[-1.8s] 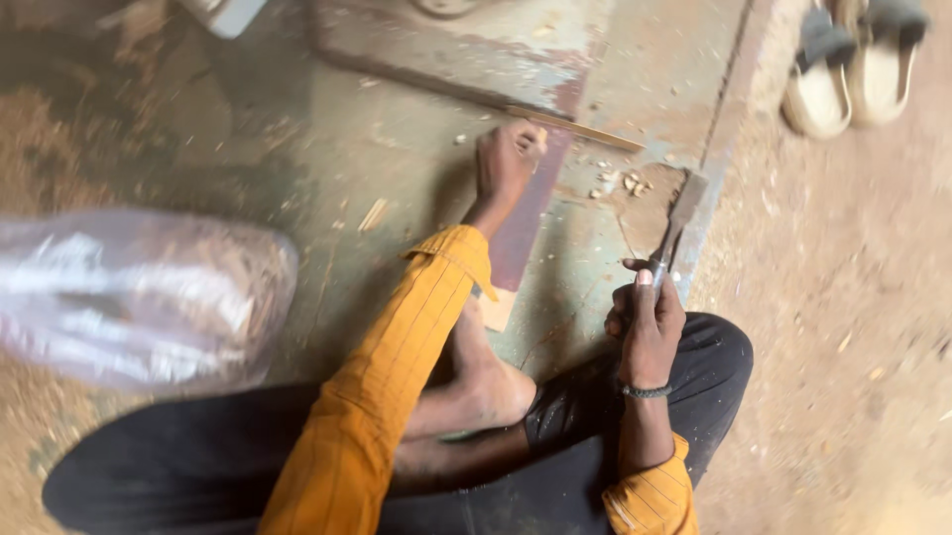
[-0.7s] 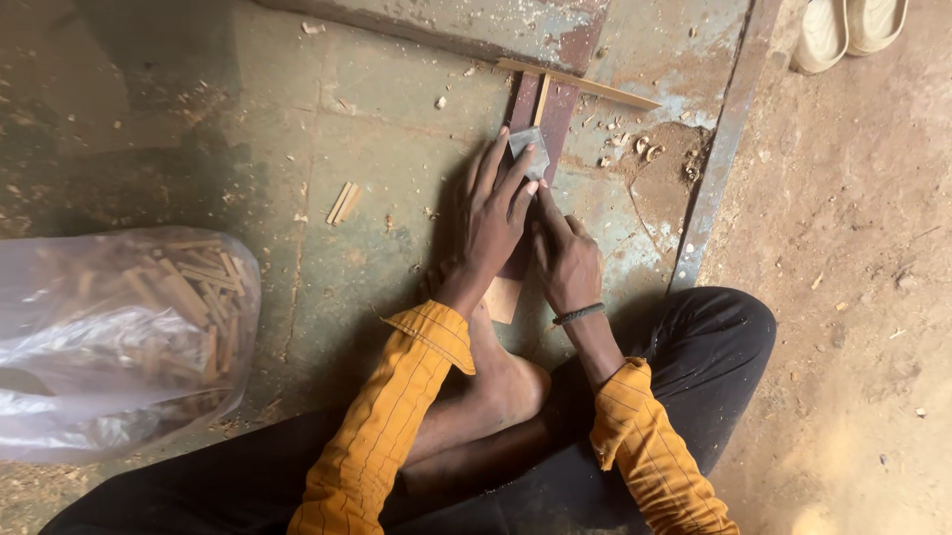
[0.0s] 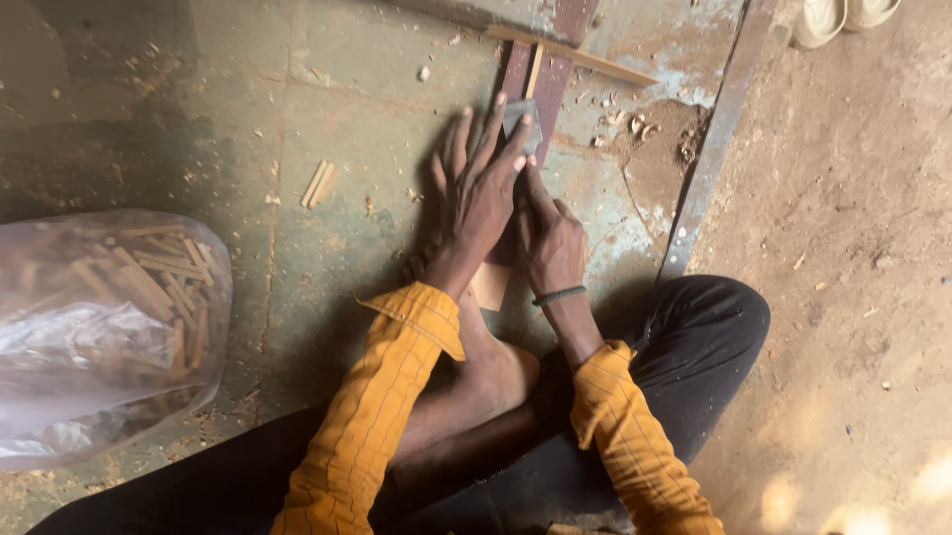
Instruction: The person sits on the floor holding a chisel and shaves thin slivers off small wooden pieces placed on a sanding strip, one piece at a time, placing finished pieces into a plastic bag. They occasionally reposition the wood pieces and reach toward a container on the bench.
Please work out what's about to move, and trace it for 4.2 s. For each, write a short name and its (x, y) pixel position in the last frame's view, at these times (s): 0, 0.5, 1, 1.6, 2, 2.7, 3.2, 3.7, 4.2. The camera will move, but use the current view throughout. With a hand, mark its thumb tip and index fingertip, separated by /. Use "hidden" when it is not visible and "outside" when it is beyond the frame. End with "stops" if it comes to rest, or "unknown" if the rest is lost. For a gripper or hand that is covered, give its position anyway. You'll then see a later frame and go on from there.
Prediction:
wide-bladed metal chisel: (527, 155) (535, 135) (534, 133) (535, 136) (534, 109) (550, 166) (631, 194) (613, 207) (577, 194)
left hand: (518, 161)/(528, 118) (524, 138)/(537, 95) (524, 137)/(538, 96) (518, 136)/(533, 96) (519, 108)/(534, 63) (490, 101)/(485, 80) (519, 94)/(511, 79) (522, 95)/(518, 83) (528, 79)/(521, 78)
right hand: (522, 207)/(534, 161) (527, 182)/(540, 137) (526, 177)/(536, 140) (540, 187)/(535, 156) (535, 148)/(539, 118) (562, 201)/(553, 180) (601, 237)/(598, 213) (590, 241)/(584, 220) (557, 243)/(595, 197)

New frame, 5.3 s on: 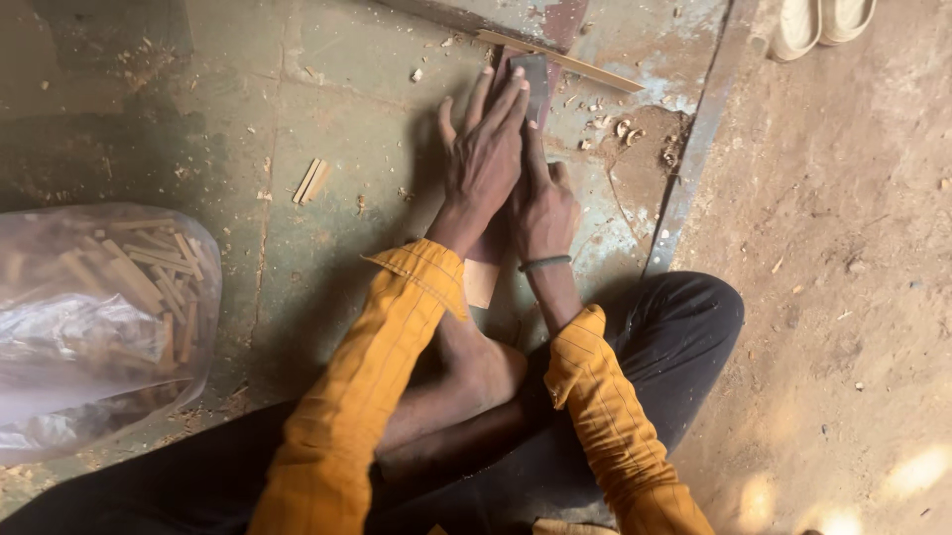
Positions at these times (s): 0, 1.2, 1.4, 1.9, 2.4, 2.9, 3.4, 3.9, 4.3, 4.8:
wide-bladed metal chisel: (530, 116) (532, 117) (527, 111) (522, 110) (520, 155) (522, 150) (529, 128) (524, 107) (509, 110) (506, 116)
left hand: (510, 127)/(523, 80) (500, 129)/(542, 83) (500, 123)/(539, 75) (495, 134)/(533, 74) (494, 173)/(526, 125) (490, 161)/(532, 116) (499, 143)/(541, 90) (513, 125)/(536, 64) (498, 143)/(517, 72) (485, 125)/(520, 76)
right hand: (524, 175)/(538, 122) (522, 169)/(542, 122) (512, 154)/(535, 106) (503, 157)/(542, 103) (513, 209)/(528, 164) (512, 205)/(527, 157) (521, 175)/(535, 128) (515, 146)/(529, 97) (497, 155)/(527, 112) (480, 165)/(503, 127)

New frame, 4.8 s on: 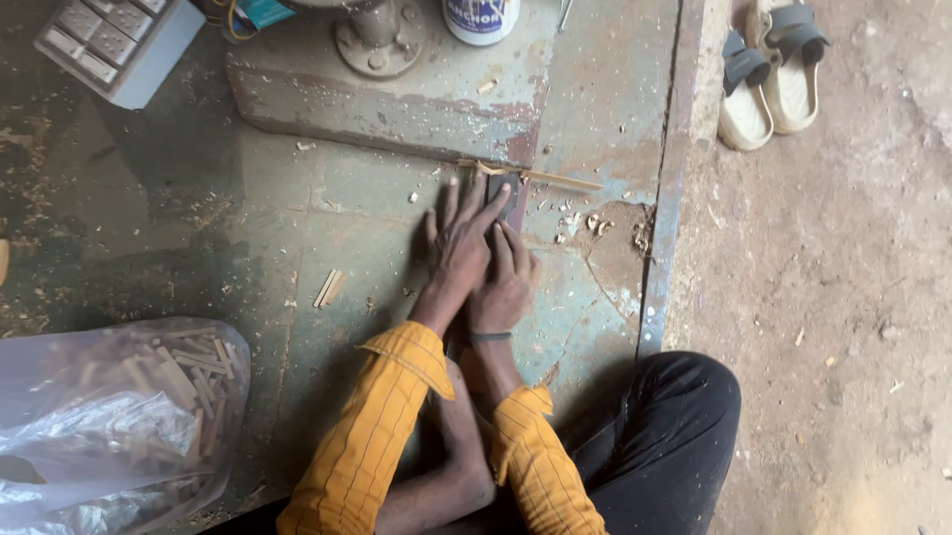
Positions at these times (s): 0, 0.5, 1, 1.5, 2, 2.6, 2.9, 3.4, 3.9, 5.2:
wide-bladed metal chisel: (501, 220) (501, 221) (485, 231) stops
left hand: (482, 229)/(507, 188) (500, 210)/(510, 154) (484, 324)/(464, 282) (473, 342)/(449, 307) (472, 344)/(447, 319) (441, 320)/(420, 305) (435, 313)/(409, 311) (427, 305)/(404, 313) (432, 304)/(405, 313) (448, 342)/(430, 335)
right hand: (479, 261)/(495, 229) (558, 299)/(567, 255) (397, 376)/(384, 356) (427, 383)/(411, 369) (444, 385)/(426, 379) (438, 318)/(423, 318) (435, 305)/(395, 315) (439, 302)/(403, 312) (435, 309)/(400, 319) (447, 364)/(414, 356)

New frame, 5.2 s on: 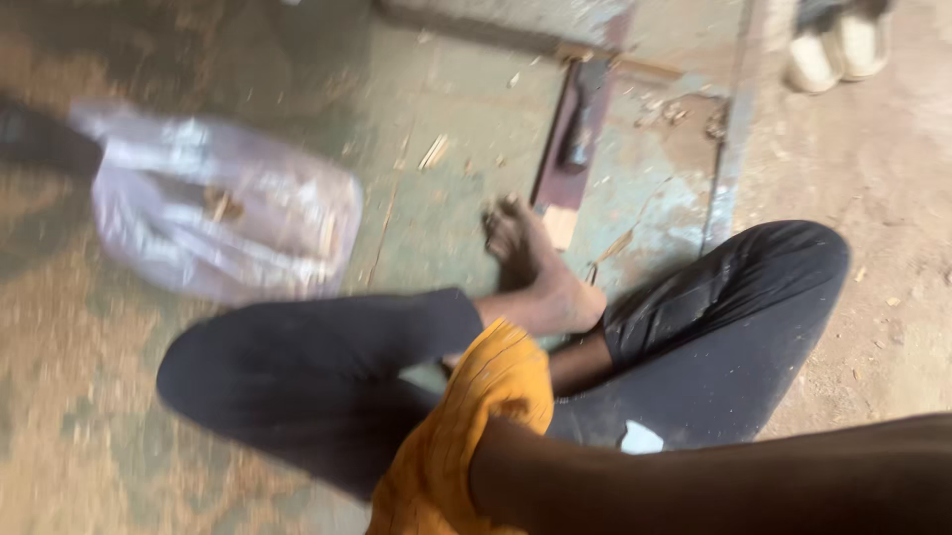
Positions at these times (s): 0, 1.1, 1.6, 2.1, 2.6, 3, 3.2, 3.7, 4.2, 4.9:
wide-bladed metal chisel: (583, 107) (583, 107) (569, 119) (665, 101) (697, 91) (700, 97) (689, 99) (646, 131) (648, 116) (664, 109)
small thin wooden stick: hidden hidden hidden (589, 74) (583, 78) (584, 79) (582, 80) (495, 126) (453, 154) (453, 154)
left hand: (531, 221)/(510, 224) (741, 240)/(850, 216) (452, 199)/(447, 189) (498, 170)/(496, 158) (554, 109)/(555, 102) (562, 108)/(558, 95) (559, 109)/(557, 95) (483, 150)/(480, 145) (138, 221)/(151, 216) (210, 236)/(205, 232)
right hand: (539, 216)/(502, 221) (755, 156)/(734, 136) (548, 155)/(581, 145) (644, 140)/(644, 145) (661, 134)/(671, 117) (672, 132)/(679, 115) (664, 137)/(672, 120) (632, 154)/(621, 165) (636, 148)/(625, 142) (640, 148)/(643, 133)

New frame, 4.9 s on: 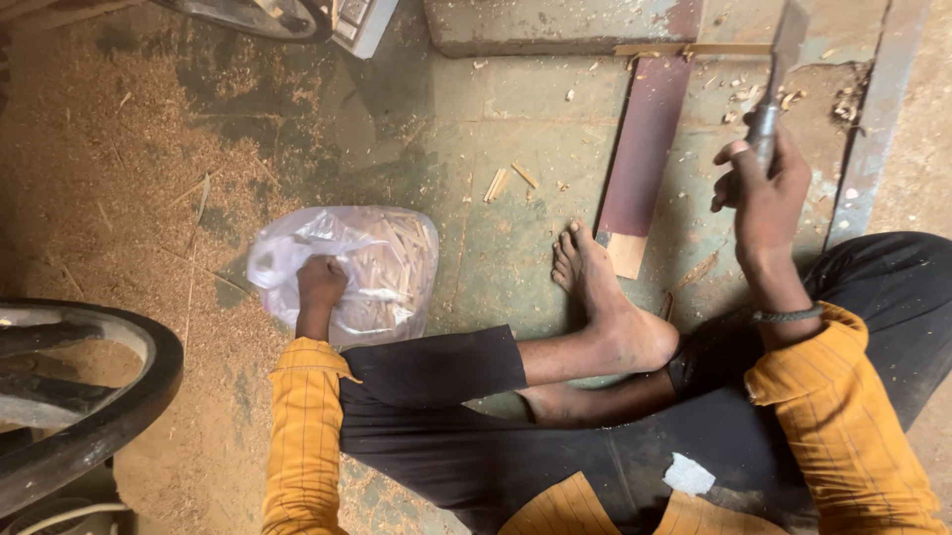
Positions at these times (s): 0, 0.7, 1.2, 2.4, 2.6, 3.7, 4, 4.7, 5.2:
wide-bladed metal chisel: (771, 95) (733, 114) (747, 99) (703, 123) (681, 129) (655, 126) (657, 121) (655, 128) (656, 116)
small thin wooden stick: hidden hidden (381, 225) (673, 67) stops
left hand: (345, 267)/(341, 264) (325, 270)/(325, 266) (380, 249)/(371, 221) (636, 140)/(654, 104) (649, 179)/(678, 135) (641, 191)/(669, 130) (644, 186)/(670, 126) (637, 188)/(669, 129) (644, 185)/(671, 128)
right hand: (738, 148)/(747, 123) (702, 163)/(736, 136) (702, 161)/(715, 148) (682, 196)/(699, 144) (678, 206)/(689, 153) (665, 202)/(681, 159) (668, 197)/(680, 153) (668, 197)/(680, 153) (669, 190)/(677, 147)

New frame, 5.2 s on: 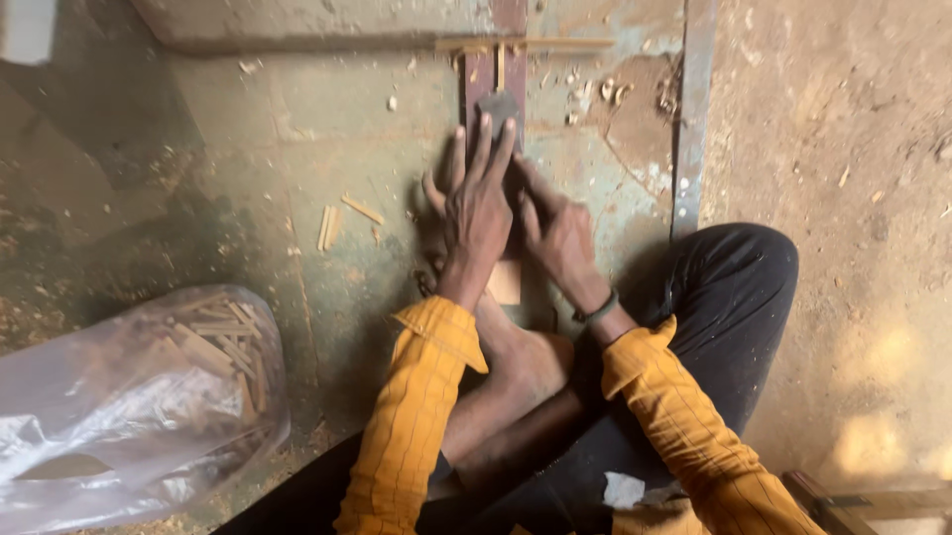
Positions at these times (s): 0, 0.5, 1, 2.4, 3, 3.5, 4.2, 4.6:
wide-bladed metal chisel: (510, 149) (507, 125) (513, 162) (502, 144) (502, 140) (505, 138) (584, 172) (630, 155)
left hand: (491, 190)/(507, 129) (489, 166)/(500, 98) (500, 199)/(507, 139) (490, 178)/(496, 110) (490, 170)/(499, 100) (506, 114)/(457, 87) (510, 94)/(484, 83) (502, 83)/(463, 37)
right hand: (522, 201)/(521, 155) (518, 171)/(523, 124) (523, 213)/(527, 168) (509, 192)/(515, 146) (506, 175)/(511, 128) (500, 173)/(512, 118) (587, 217)/(577, 191) (648, 201)/(610, 169)

